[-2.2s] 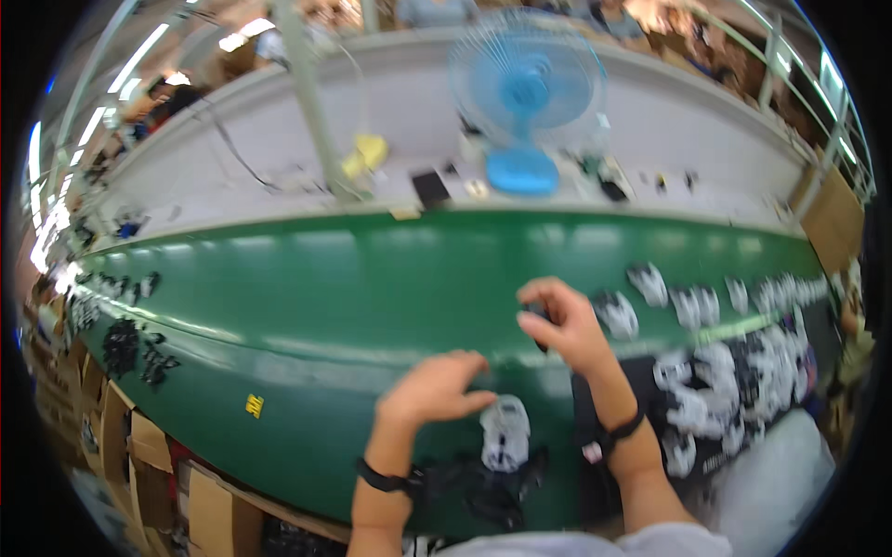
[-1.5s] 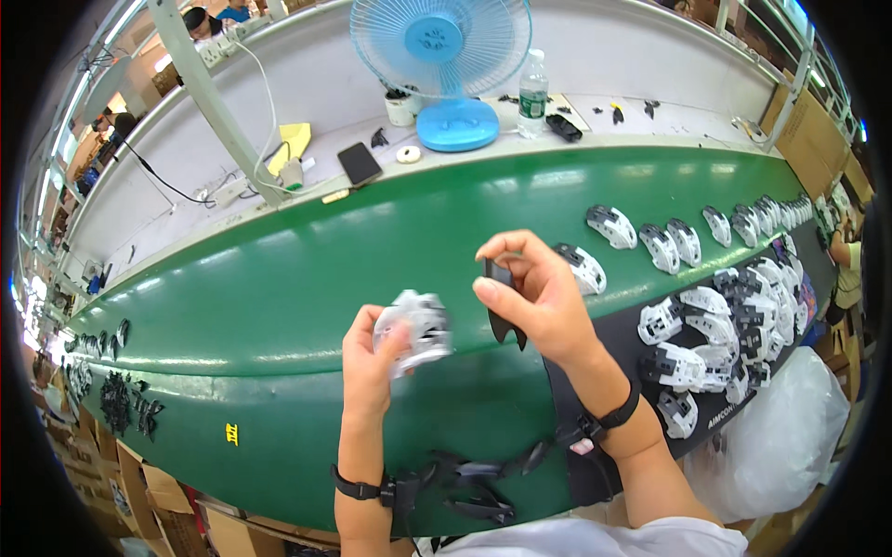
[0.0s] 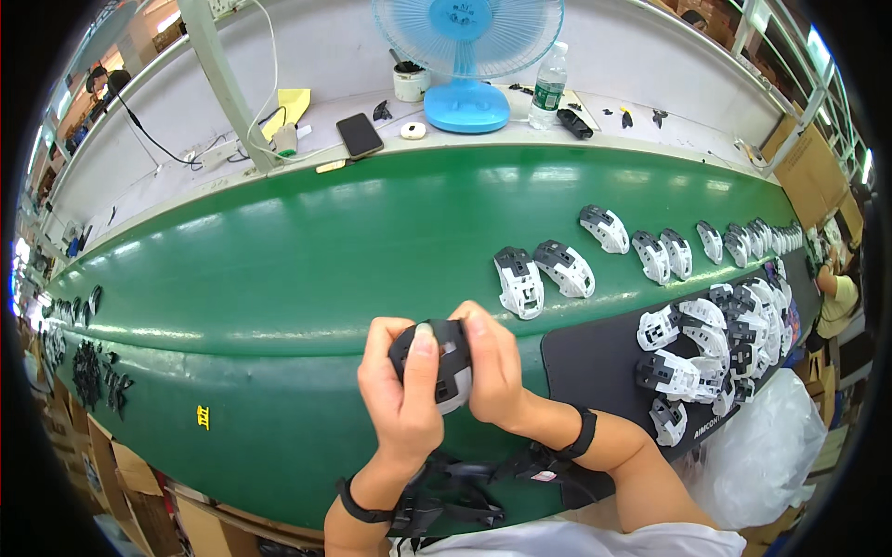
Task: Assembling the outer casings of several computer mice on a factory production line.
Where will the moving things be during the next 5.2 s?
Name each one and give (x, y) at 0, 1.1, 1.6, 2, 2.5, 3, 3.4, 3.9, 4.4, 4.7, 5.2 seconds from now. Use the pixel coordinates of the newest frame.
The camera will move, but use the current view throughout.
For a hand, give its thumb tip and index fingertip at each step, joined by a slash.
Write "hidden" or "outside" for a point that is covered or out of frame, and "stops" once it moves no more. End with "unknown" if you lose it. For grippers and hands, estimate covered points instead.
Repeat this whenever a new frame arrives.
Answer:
white and grey mouse shell: (435, 365) (296, 326) stops
white and grey mouse shell: (519, 281) (519, 281) (519, 281) (493, 294) (470, 268) (402, 398) (400, 384) (429, 381) (442, 351) (382, 320) (372, 301)
black plastic side panel: hidden hidden hidden (497, 381) (525, 336) (483, 334) (468, 339) (470, 342) (457, 328) hidden hidden
black plastic side panel: hidden hidden hidden hidden hidden (468, 443) (468, 443) (468, 443) (468, 443) (468, 443) (479, 405)
left hand: (424, 337)/(422, 349) (304, 276)/(282, 273) (425, 298)/(413, 284) (510, 272)/(464, 253) (497, 262)/(463, 218) (426, 312)/(431, 294) (426, 331)/(423, 312) (436, 346)/(427, 321) (404, 297)/(421, 295) (380, 286)/(367, 279) (373, 286)/(360, 268)
right hand: (475, 321)/(447, 345) (436, 463)/(438, 435) (480, 394)/(479, 382) (501, 403)/(516, 373) (524, 350)/(515, 310) (492, 285)/(462, 266) (484, 306)/(451, 300) (483, 319)/(454, 324) (466, 294)/(440, 299) (471, 353)/(475, 329) (464, 430)/(452, 417)

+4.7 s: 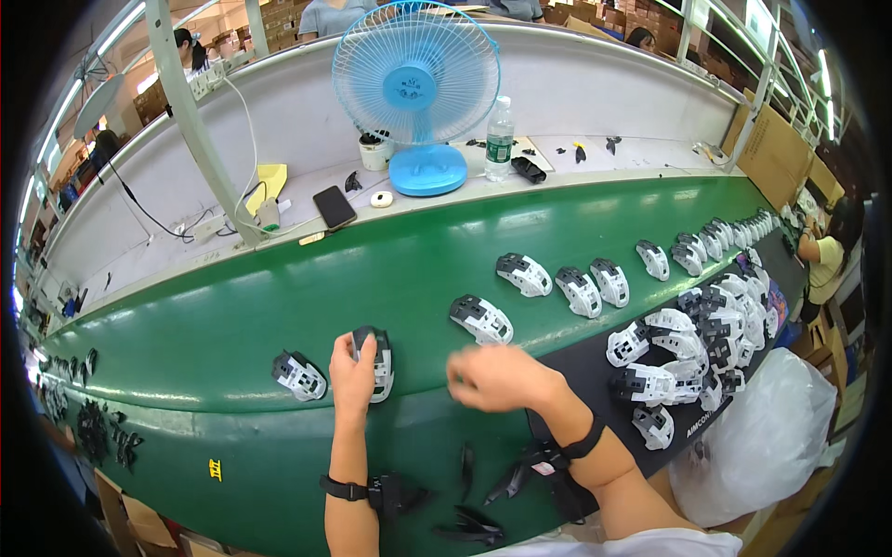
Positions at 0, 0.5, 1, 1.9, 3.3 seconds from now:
white and grey mouse shell: (374, 363) (359, 348) (321, 379) stops
white and grey mouse shell: (481, 319) (481, 319) (481, 319) (429, 351) (450, 380)
black plastic side panel: (466, 471) (468, 431) (470, 376) (469, 341) (474, 377)
left hand: (371, 339)/(359, 334) (365, 339)/(351, 324) (475, 324)/(443, 295) (432, 362)/(386, 306) (445, 346)/(434, 342)
right hand: (456, 387)/(457, 367) (463, 460)/(450, 450) (473, 391)/(466, 369) (463, 346)/(468, 337) (472, 335)/(469, 362)

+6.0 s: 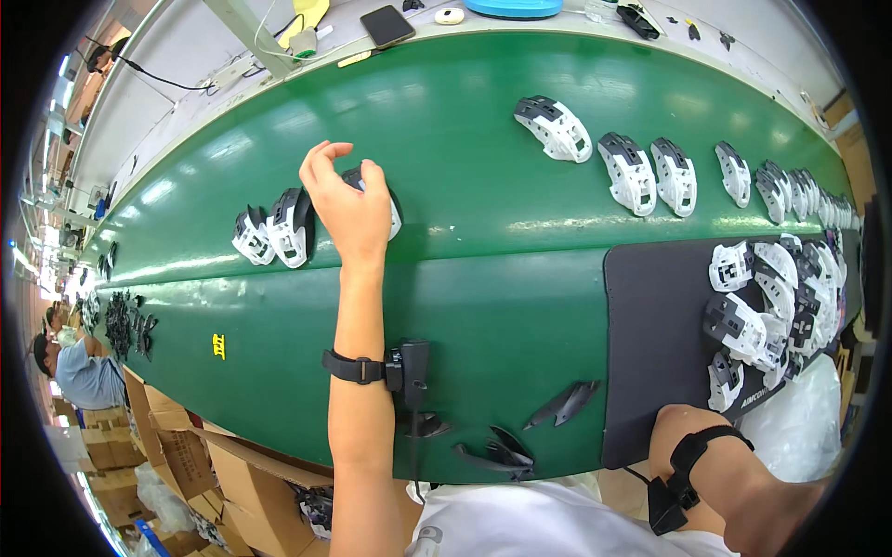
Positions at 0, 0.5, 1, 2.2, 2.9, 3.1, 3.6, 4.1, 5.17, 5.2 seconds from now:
white and grey mouse shell: (374, 203) (316, 213) stops
white and grey mouse shell: (553, 128) (553, 128) (553, 128) (533, 134) (467, 190) (484, 192) (478, 200) (520, 273) (542, 261) (539, 260)
black plastic side panel: (426, 426) (426, 426) (426, 426) hidden hidden (755, 529) (766, 379) (732, 257) (631, 272) (627, 273)
left hand: (371, 161)/(353, 147) (392, 156)/(377, 139) (422, 150)/(410, 134) (552, 119)/(478, 111) (495, 180)/(439, 142) (514, 182)/(463, 144) (507, 189)/(460, 153) (538, 218)/(565, 189) (568, 209)/(526, 195) (566, 209)/(524, 196)

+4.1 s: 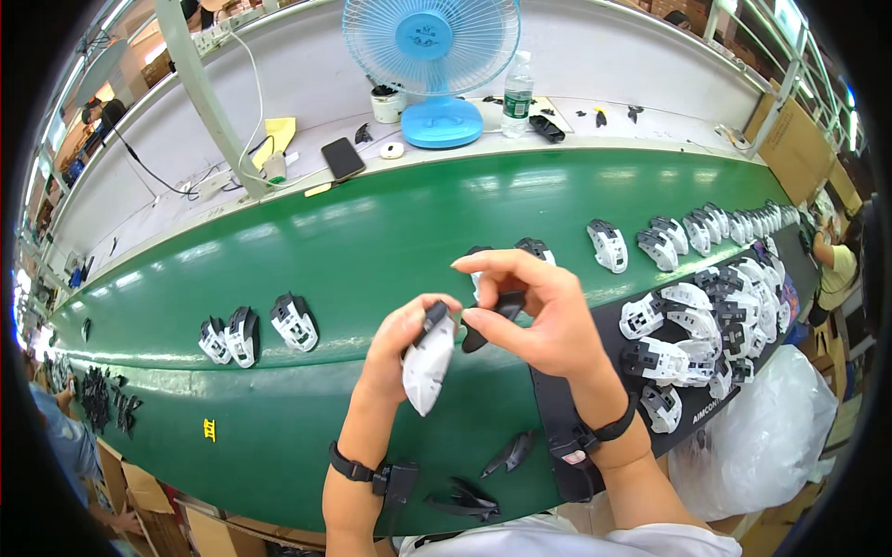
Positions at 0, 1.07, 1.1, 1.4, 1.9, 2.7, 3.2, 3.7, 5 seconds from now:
white and grey mouse shell: (428, 358) (438, 347) (437, 347) (432, 346) (439, 347) (389, 316) (343, 302) stops
white and grey mouse shell: (481, 265) (481, 265) (481, 265) (481, 265) (481, 265) (481, 265) (470, 284) (446, 299) (455, 350)
black plastic side panel: (493, 319) (458, 339) (457, 340) (455, 341) (464, 338) hidden hidden hidden hidden
black plastic side panel: (509, 454) (509, 454) (509, 454) (509, 454) (509, 454) (509, 454) (497, 443) (515, 354) (495, 351)
left hand: (425, 320)/(448, 298) (436, 312)/(415, 307) (434, 312)/(414, 307) (443, 319)/(410, 314) (433, 304)/(420, 308) (378, 283)/(371, 279) (448, 274)/(405, 263) (455, 293)/(419, 260) (424, 323)/(441, 315)
right hand: (475, 316)/(465, 266) (463, 292)/(449, 300) (462, 293)/(447, 305) (464, 303)/(456, 329) (462, 296)/(450, 326) (462, 326)/(462, 312) (520, 443)/(499, 425) (500, 389)/(498, 347) (497, 311)/(471, 312)

